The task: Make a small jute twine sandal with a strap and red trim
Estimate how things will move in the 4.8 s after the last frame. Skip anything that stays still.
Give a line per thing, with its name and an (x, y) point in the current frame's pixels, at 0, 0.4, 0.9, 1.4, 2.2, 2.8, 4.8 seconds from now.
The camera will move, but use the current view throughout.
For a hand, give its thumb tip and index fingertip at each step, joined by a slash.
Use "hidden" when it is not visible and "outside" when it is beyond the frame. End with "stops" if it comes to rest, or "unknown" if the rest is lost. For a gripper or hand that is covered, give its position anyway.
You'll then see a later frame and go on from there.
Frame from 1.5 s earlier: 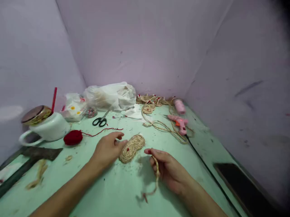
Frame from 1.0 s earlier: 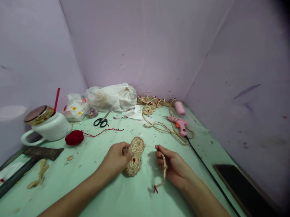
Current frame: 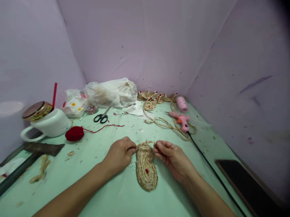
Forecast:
short jute strap with red ends: (145, 145) (145, 150) (146, 151) (146, 150) (145, 152) (145, 155) hidden
right hand: (157, 144)/(158, 143) (156, 154)/(152, 151) (156, 153)/(153, 153) (156, 153)/(153, 152) (156, 155)/(154, 155) (156, 156)/(154, 156) (163, 116)/(160, 115)

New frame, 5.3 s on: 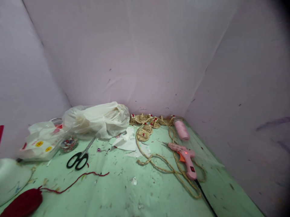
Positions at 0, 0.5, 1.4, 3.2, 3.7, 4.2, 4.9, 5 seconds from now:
right hand: (155, 189)/(151, 183) outside outside outside outside outside outside outside

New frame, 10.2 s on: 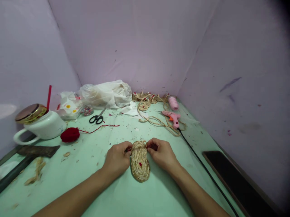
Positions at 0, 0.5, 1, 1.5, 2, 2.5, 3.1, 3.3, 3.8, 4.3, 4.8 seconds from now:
short jute strap with red ends: (139, 147) (139, 147) (139, 148) (139, 147) (139, 147) (139, 147) (139, 147) (139, 148) (137, 150) (145, 141) (153, 134)
left hand: (129, 152)/(134, 150) (130, 152)/(134, 150) (129, 152)/(134, 150) (131, 154)/(135, 147) (131, 154)/(136, 149) (131, 153)/(137, 149) (130, 153)/(133, 152) (130, 154)/(133, 154) (129, 152)/(133, 150) (133, 156)/(134, 160) (135, 150)/(134, 151)
right hand: (150, 149)/(145, 148) (149, 149)/(146, 148) (148, 151)/(145, 148) (148, 153)/(145, 149) (148, 153)/(145, 148) (148, 153)/(145, 148) (147, 153)/(146, 147) (144, 148)/(146, 135) (136, 151)/(134, 151) (139, 141)/(142, 143) (142, 142)/(152, 140)

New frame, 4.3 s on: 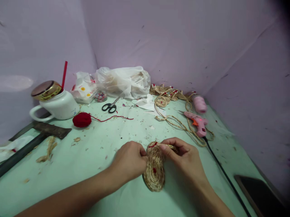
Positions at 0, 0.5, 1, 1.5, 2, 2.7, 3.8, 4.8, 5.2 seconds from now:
coiled jute sandal sole: (154, 167) (151, 161) (153, 171) (152, 176) (153, 171) (152, 158) (153, 151) (153, 161) (155, 161)
short jute strap with red ends: (166, 146) (179, 141) (172, 147) (168, 149) (173, 148) (189, 158) (161, 156) (164, 152) (164, 153)
left hand: (146, 158)/(146, 162) (151, 153)/(150, 154) (148, 160)/(149, 163) (145, 165)/(146, 167) (149, 160)/(150, 160) (147, 149)/(146, 151) (146, 150)/(148, 154) (151, 152)/(152, 157) (151, 152)/(152, 157)
right hand: (158, 144)/(160, 147) (163, 148)/(175, 146) (157, 161)/(170, 154) (157, 166)/(167, 158) (159, 160)/(171, 153) (184, 140)/(174, 146) (159, 154)/(156, 162) (160, 152)/(160, 156) (161, 154)/(161, 150)

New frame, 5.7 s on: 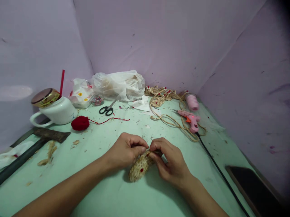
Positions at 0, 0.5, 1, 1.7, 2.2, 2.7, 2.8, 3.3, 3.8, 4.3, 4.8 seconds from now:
coiled jute sandal sole: (143, 165) (142, 178) (141, 176) (145, 177) (145, 175) (150, 163) (149, 163) (146, 150) (143, 145) (142, 145) (148, 155)
short jute strap with red ends: (153, 153) (153, 163) (152, 163) (154, 161) (154, 158) (155, 150) (155, 150) (152, 140) (148, 137) (143, 143) (150, 143)
left hand: (146, 149)/(148, 153) (144, 162)/(144, 163) (144, 161)/(143, 165) (141, 160)/(145, 161) (143, 156)/(144, 155) (145, 156)/(146, 156) (145, 155)/(146, 156) (142, 144)/(142, 137) (139, 138)/(137, 131) (137, 141)/(139, 131) (145, 149)/(148, 139)
right hand: (152, 153)/(150, 153) (149, 164)/(146, 161) (149, 164)/(147, 164) (149, 165)/(147, 160) (149, 165)/(149, 160) (152, 155)/(148, 149) (151, 157)/(149, 153) (154, 149)/(156, 129) (159, 141)/(156, 140) (151, 154)/(150, 152) (153, 146)/(150, 144)

